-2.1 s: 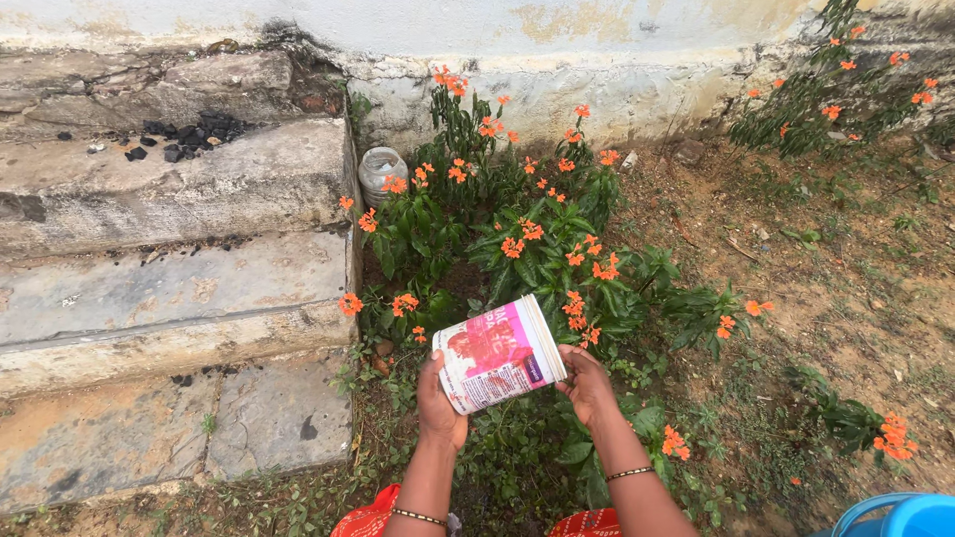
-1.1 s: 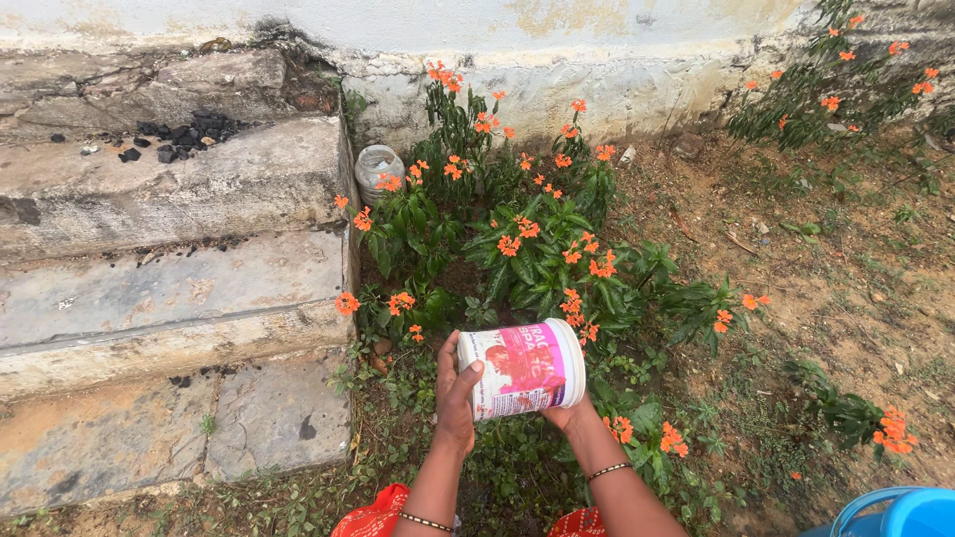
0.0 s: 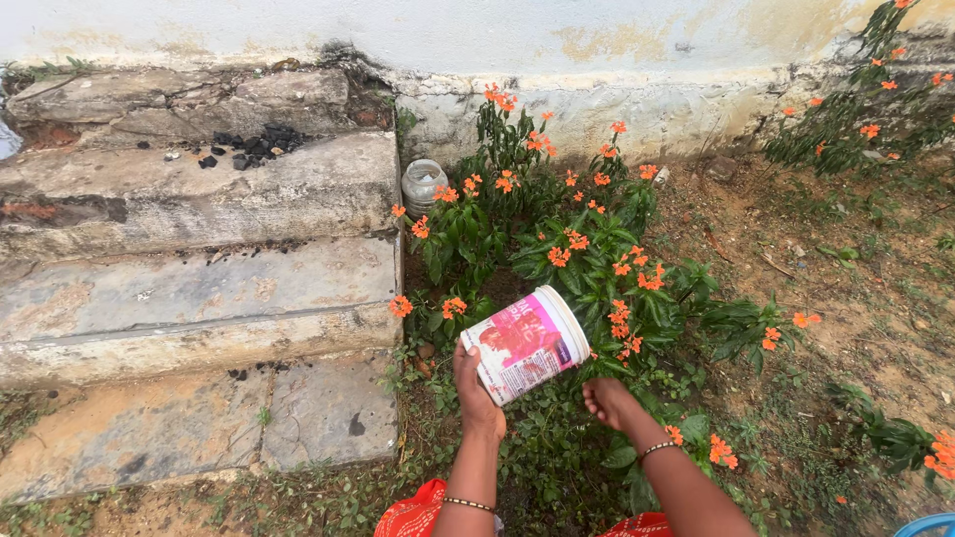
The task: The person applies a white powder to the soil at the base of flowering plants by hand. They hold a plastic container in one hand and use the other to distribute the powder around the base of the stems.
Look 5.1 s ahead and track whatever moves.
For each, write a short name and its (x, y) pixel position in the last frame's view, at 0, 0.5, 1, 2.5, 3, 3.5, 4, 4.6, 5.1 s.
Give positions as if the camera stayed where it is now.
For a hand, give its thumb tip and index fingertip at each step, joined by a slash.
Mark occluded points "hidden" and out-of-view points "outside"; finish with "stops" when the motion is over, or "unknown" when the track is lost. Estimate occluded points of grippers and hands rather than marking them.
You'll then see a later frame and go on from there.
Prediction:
white and pink plastic paint tub: (524, 345) (515, 338) (586, 370) outside outside outside (891, 442) (570, 411) (571, 390)
left hand: (478, 351)/(470, 334) (470, 350)/(459, 334) (531, 365)/(523, 344) unknown
right hand: (588, 379)/(589, 389) (615, 244)/(611, 222) (628, 402)/(627, 390) outside outside outside (895, 462)/(923, 452) (585, 413)/(595, 396) (585, 399)/(599, 384)

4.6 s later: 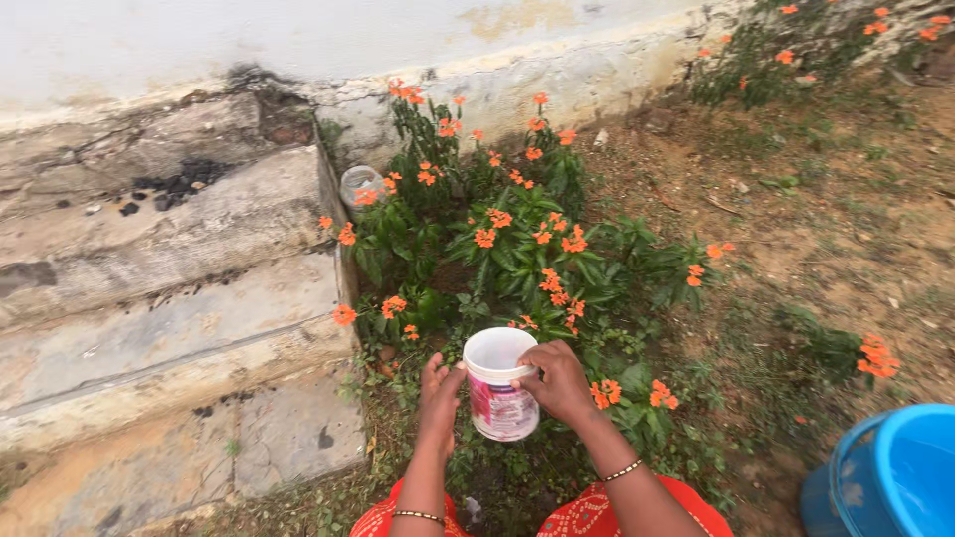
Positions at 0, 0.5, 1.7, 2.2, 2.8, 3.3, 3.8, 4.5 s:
white and pink plastic paint tub: (501, 383) (502, 363) (481, 353) (489, 356) (481, 361) (471, 358) (469, 358) (344, 351)
left hand: (460, 367)/(437, 355) (457, 359)/(433, 362) (428, 368)/(450, 348) (438, 369)/(444, 342) (437, 372)/(426, 342) (428, 370)/(414, 341) (414, 371)/(427, 348) (293, 403)/(307, 365)
right hand: (516, 383)/(523, 365) (515, 369)/(527, 354) (572, 316)/(562, 320) (561, 325)/(555, 331) (539, 334)/(524, 333) (532, 336)/(519, 332) (538, 333)/(528, 330) (474, 205)/(457, 207)

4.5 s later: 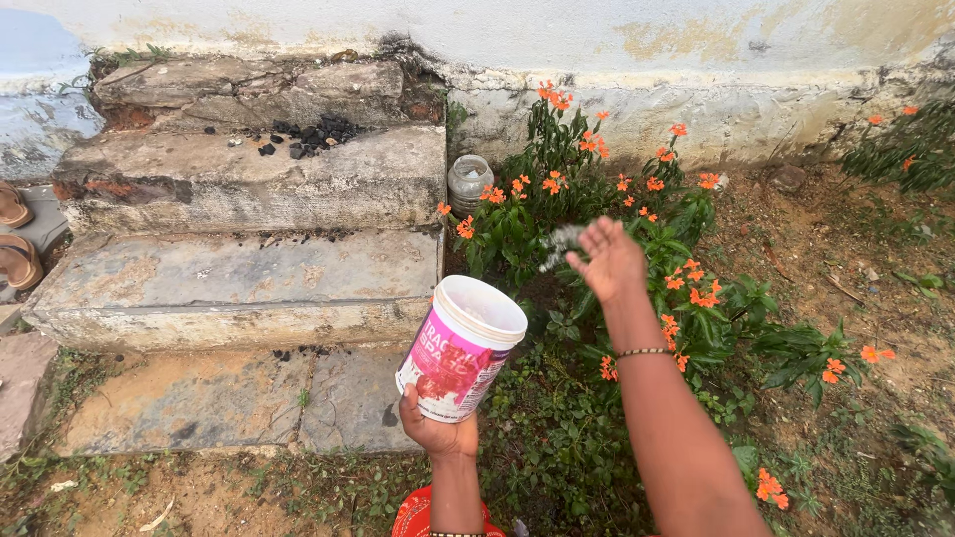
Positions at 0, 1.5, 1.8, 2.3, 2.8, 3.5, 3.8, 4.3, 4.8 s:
white and pink plastic paint tub: (460, 348) (596, 381) (608, 392) (613, 395) (582, 380) (447, 353) (479, 351) (557, 365) (606, 394)
left hand: (406, 388)/(419, 350) (541, 381)/(559, 369) (563, 386)/(556, 362) (571, 393)/(549, 359) (533, 382)/(532, 356) (393, 401)/(410, 355) (422, 391)/(439, 348) (498, 378)/(516, 354) (553, 394)/(559, 369)
right hand: (616, 229)/(593, 225) (653, 361)/(641, 360) (656, 365)/(640, 363) (649, 373)/(635, 365) (626, 368)/(608, 355) (569, 308)/(554, 304) (607, 380)/(594, 375) (644, 385)/(625, 377) (664, 383)/(645, 377)

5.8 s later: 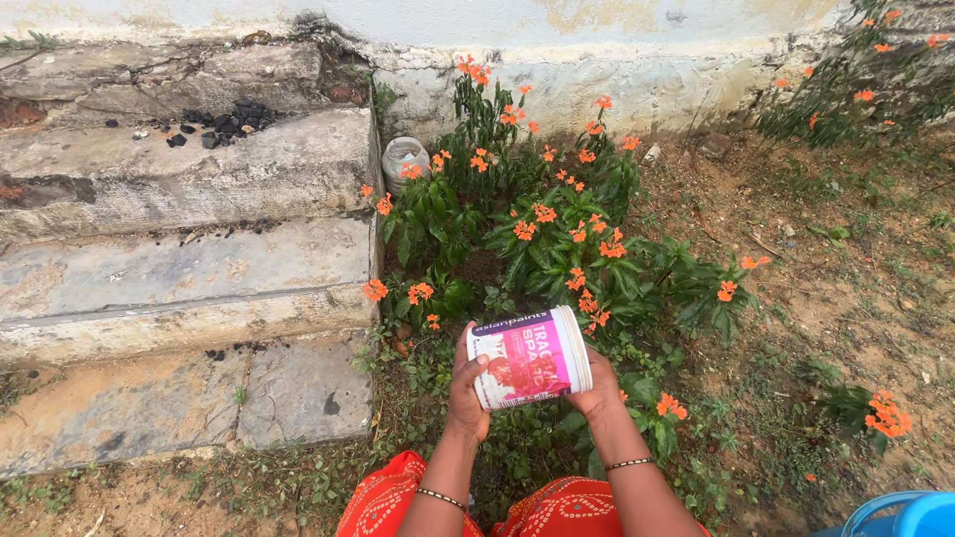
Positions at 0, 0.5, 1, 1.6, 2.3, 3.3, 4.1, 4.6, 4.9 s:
white and pink plastic paint tub: (528, 358) (521, 345) (490, 331) (489, 331) (519, 347) (526, 348) (471, 327) (498, 336) (516, 345)
left hand: (485, 361)/(472, 325) (464, 351)/(484, 336) (428, 344)/(454, 322) (425, 343)/(451, 319) (466, 351)/(480, 331) (480, 351)/(474, 315) (408, 340)/(434, 317) (435, 346)/(462, 330) (463, 348)/(476, 330)
right hand: (575, 345)/(559, 337) (599, 321)/(590, 323) (635, 306)/(619, 293) (647, 317)/(626, 312) (576, 330)/(557, 327) (572, 339)/(556, 335) (623, 203)/(613, 198) (571, 350)/(559, 348) (581, 336)/(564, 331)

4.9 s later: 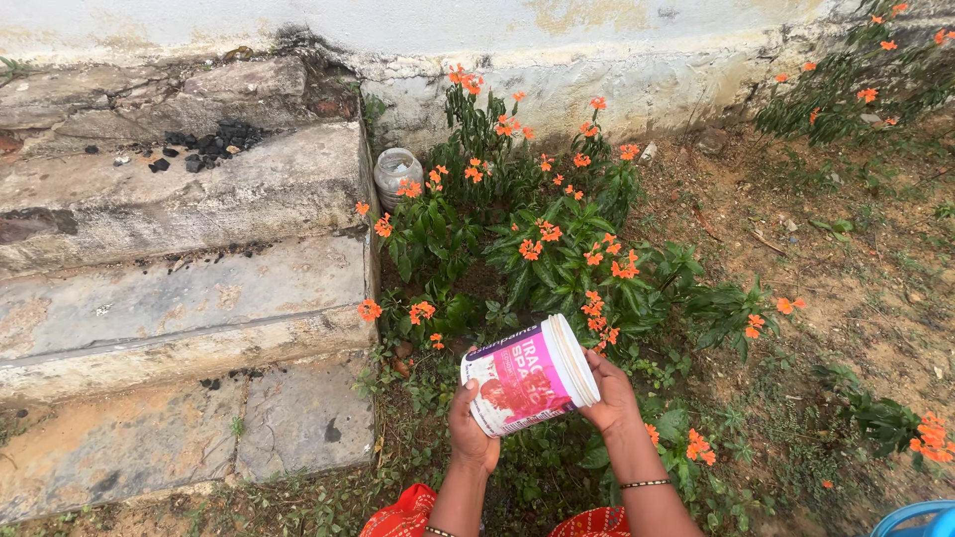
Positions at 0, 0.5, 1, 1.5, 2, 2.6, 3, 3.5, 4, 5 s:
white and pink plastic paint tub: (528, 374) (538, 379) (509, 361) (492, 357) (528, 370) (543, 380) (536, 380) (509, 364) (446, 359) (512, 371)
left hand: (473, 384)/(484, 359) (487, 387)/(478, 351) (442, 377)/(471, 353) (429, 378)/(450, 352) (473, 378)/(486, 357) (496, 385)/(482, 350) (490, 385)/(474, 349) (450, 377)/(466, 354) (389, 384)/(410, 360) (460, 376)/(470, 355)
right hand: (591, 354)/(574, 350) (587, 359)/(573, 351) (589, 287)/(575, 288) (591, 279)/(583, 276) (595, 353)/(578, 350) (586, 357)/(572, 352) (583, 356)/(567, 350) (568, 353)/(551, 345) (504, 209)/(501, 194) (556, 354)/(538, 347)

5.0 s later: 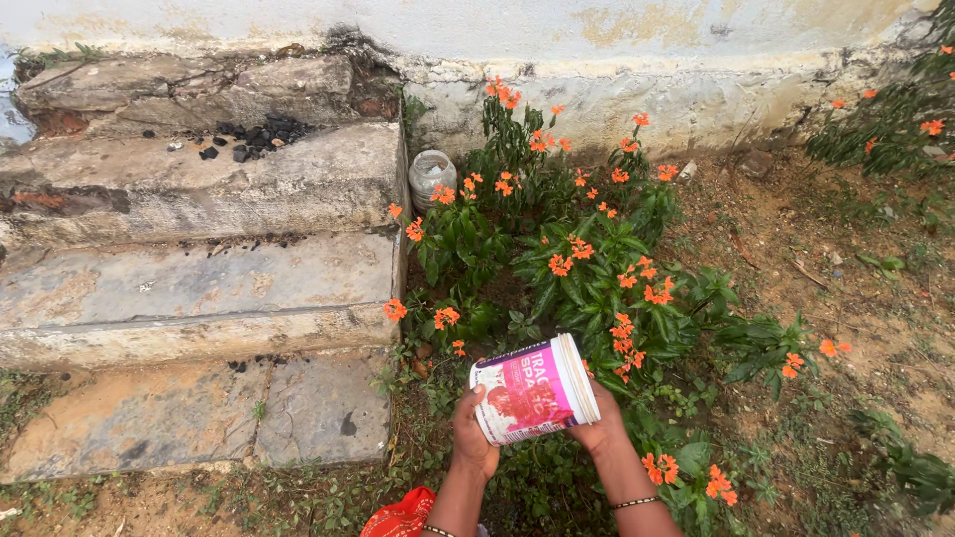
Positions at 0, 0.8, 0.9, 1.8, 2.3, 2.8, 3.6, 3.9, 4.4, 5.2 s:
white and pink plastic paint tub: (533, 389) (539, 395) (537, 394) (473, 362) (491, 364) (533, 389) (537, 398) (535, 399) (502, 371) (494, 375)
left hand: (480, 388)/(491, 367) (493, 395)/(481, 362) (489, 394)/(479, 361) (408, 394)/(434, 358) (424, 395)/(452, 360) (479, 400)/(480, 359) (495, 404)/(475, 361) (491, 401)/(476, 362) (443, 390)/(469, 370) (438, 391)/(459, 373)
right hand: (579, 375)/(561, 365) (587, 379)/(572, 372) (593, 374)/(576, 367) (586, 204)/(570, 187) (607, 379)/(596, 377) (604, 380)/(588, 375) (589, 386)/(570, 375) (588, 379)/(573, 372) (576, 368)/(567, 361) (586, 373)/(569, 365)

